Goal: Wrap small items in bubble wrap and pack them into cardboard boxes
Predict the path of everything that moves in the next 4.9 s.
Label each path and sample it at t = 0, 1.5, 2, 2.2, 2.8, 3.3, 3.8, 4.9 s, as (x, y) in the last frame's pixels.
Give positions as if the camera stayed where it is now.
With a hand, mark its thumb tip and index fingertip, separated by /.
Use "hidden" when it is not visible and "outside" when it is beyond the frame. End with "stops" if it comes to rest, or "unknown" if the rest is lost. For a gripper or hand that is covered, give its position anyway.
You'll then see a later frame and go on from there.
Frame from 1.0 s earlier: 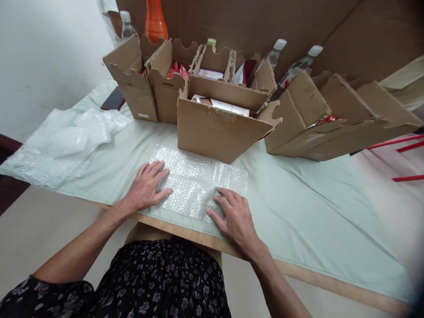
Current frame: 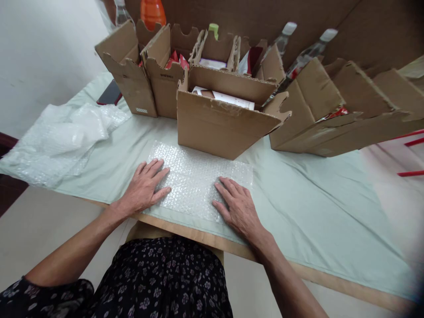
clear bubble wrap sheet: (197, 182) (198, 173) (202, 170) (201, 170) (201, 170) (201, 173) (183, 180) (180, 179)
left hand: (168, 186)/(169, 170) (159, 169)/(160, 168) (155, 161)/(153, 160) (157, 155)/(155, 150) (154, 156)/(152, 147) (152, 158)/(151, 157) (152, 136)/(153, 124) (176, 200)/(182, 194)
right hand: (214, 199)/(214, 185) (239, 210)/(231, 194) (246, 186)/(248, 180) (246, 186)/(248, 180) (244, 184)/(250, 178) (242, 178)/(245, 182) (208, 212)/(204, 189) (204, 210)/(196, 207)

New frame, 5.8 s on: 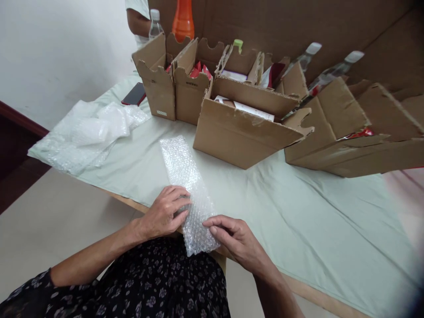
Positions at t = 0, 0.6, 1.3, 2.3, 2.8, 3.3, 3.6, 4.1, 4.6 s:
clear bubble wrap sheet: (190, 192) (180, 172) (181, 170) stops
left hand: (186, 209)/(194, 205) (181, 204)/(180, 186) (177, 193)/(177, 174) (174, 194)/(172, 176) (182, 208)/(185, 198) (176, 197)/(179, 195) (175, 190)/(179, 187) (175, 186)/(179, 183) (178, 195)/(181, 188)
right hand: (210, 226)/(202, 229) (197, 207)/(193, 190) (203, 208)/(190, 197) (201, 203)/(192, 198) (202, 202)/(194, 200) (199, 196)/(193, 195) (202, 191)/(197, 188) (199, 197)/(194, 191) (200, 197)/(194, 191)

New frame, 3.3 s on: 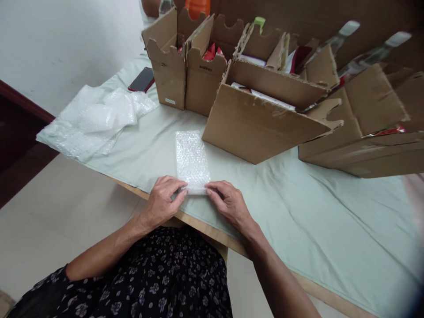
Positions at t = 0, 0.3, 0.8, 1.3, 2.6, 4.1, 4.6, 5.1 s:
left hand: (184, 189)/(188, 187) (184, 182)/(188, 179) (184, 179)/(188, 175) (186, 187)/(190, 181) (188, 182)/(190, 178) (189, 178)/(190, 177) stops
right hand: (208, 190)/(201, 188) (211, 184)/(206, 181) (207, 190)/(202, 185) (208, 190)/(202, 184) (208, 188)/(204, 180) (209, 187)/(204, 179) (210, 186)/(205, 179) (211, 187)/(206, 183)

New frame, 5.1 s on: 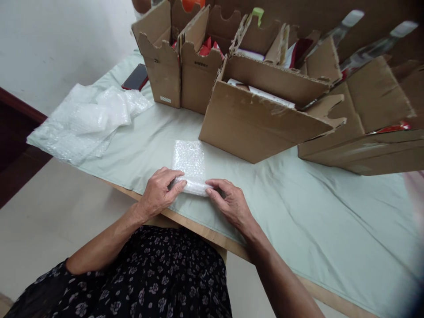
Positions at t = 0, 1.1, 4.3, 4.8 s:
clear bubble wrap sheet: (190, 169) (196, 180) hidden hidden
left hand: (184, 181)/(185, 175) (182, 186)/(182, 179) (225, 177)/(236, 175) (225, 176)/(236, 175)

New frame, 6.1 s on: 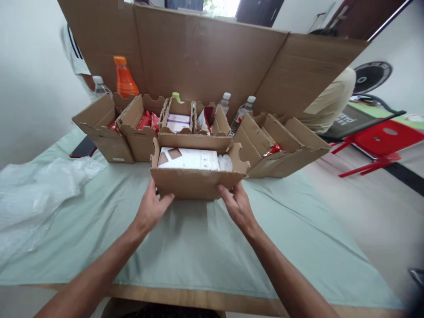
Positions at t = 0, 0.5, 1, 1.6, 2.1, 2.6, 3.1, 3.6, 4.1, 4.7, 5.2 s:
clear bubble wrap sheet: (225, 163) (240, 169) (265, 224) (263, 206) (256, 177) hidden hidden hidden hidden hidden hidden
cardboard box with white carton: (197, 170) (201, 176) (231, 208) (257, 186) (249, 165) (240, 145) (240, 140) stops
cardboard box with red-white packet: (211, 120) (211, 120) (211, 120) (211, 120) (211, 120) (211, 120) (211, 120) (207, 136) (214, 170) (241, 215) (199, 166)
left hand: (173, 193)/(165, 174) (162, 216)/(153, 190) (183, 209)/(186, 189) (218, 219)/(223, 198) (215, 222)/(225, 201) (218, 223)/(224, 205) (219, 223)/(224, 213) (220, 223)/(224, 213) (242, 280)/(240, 279) (191, 233)/(184, 201) (168, 204)/(153, 178)
right hand: (219, 186)/(220, 178) (226, 202)/(227, 189) (238, 259)/(253, 235) (233, 252)/(240, 229) (227, 222)/(230, 201) (219, 188)/(224, 172) (221, 189)/(219, 183) (211, 150)/(211, 131) (228, 192)/(221, 191) (254, 251)/(254, 239) (210, 200)/(212, 194)

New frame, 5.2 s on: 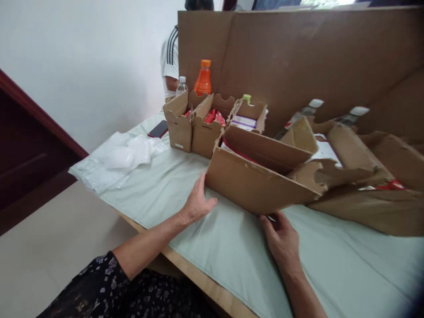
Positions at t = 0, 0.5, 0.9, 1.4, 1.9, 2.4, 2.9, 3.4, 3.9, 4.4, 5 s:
clear bubble wrap sheet: (121, 157) (121, 157) (128, 156) (206, 206) (217, 231) (226, 232) (222, 231) (221, 233) (227, 237) (219, 238) (217, 242)
left hand: (214, 199)/(206, 171) (151, 171)/(143, 158) (133, 169)/(120, 156) (185, 195)/(190, 194) (211, 220)/(212, 208) (201, 245)/(219, 228) (203, 266)/(213, 243) (201, 247)/(206, 243) (197, 254)/(210, 247) (201, 210)/(201, 205) (223, 240)/(226, 217)
right hand: (261, 214)/(263, 209) (264, 216)/(266, 212) (264, 215)/(266, 210) (277, 233)/(271, 223) (258, 231)/(254, 230) (271, 231)/(266, 228) (267, 241)/(261, 221) (266, 244)/(260, 222) (266, 244)/(260, 225) (268, 285)/(268, 261) (228, 237)/(229, 218)

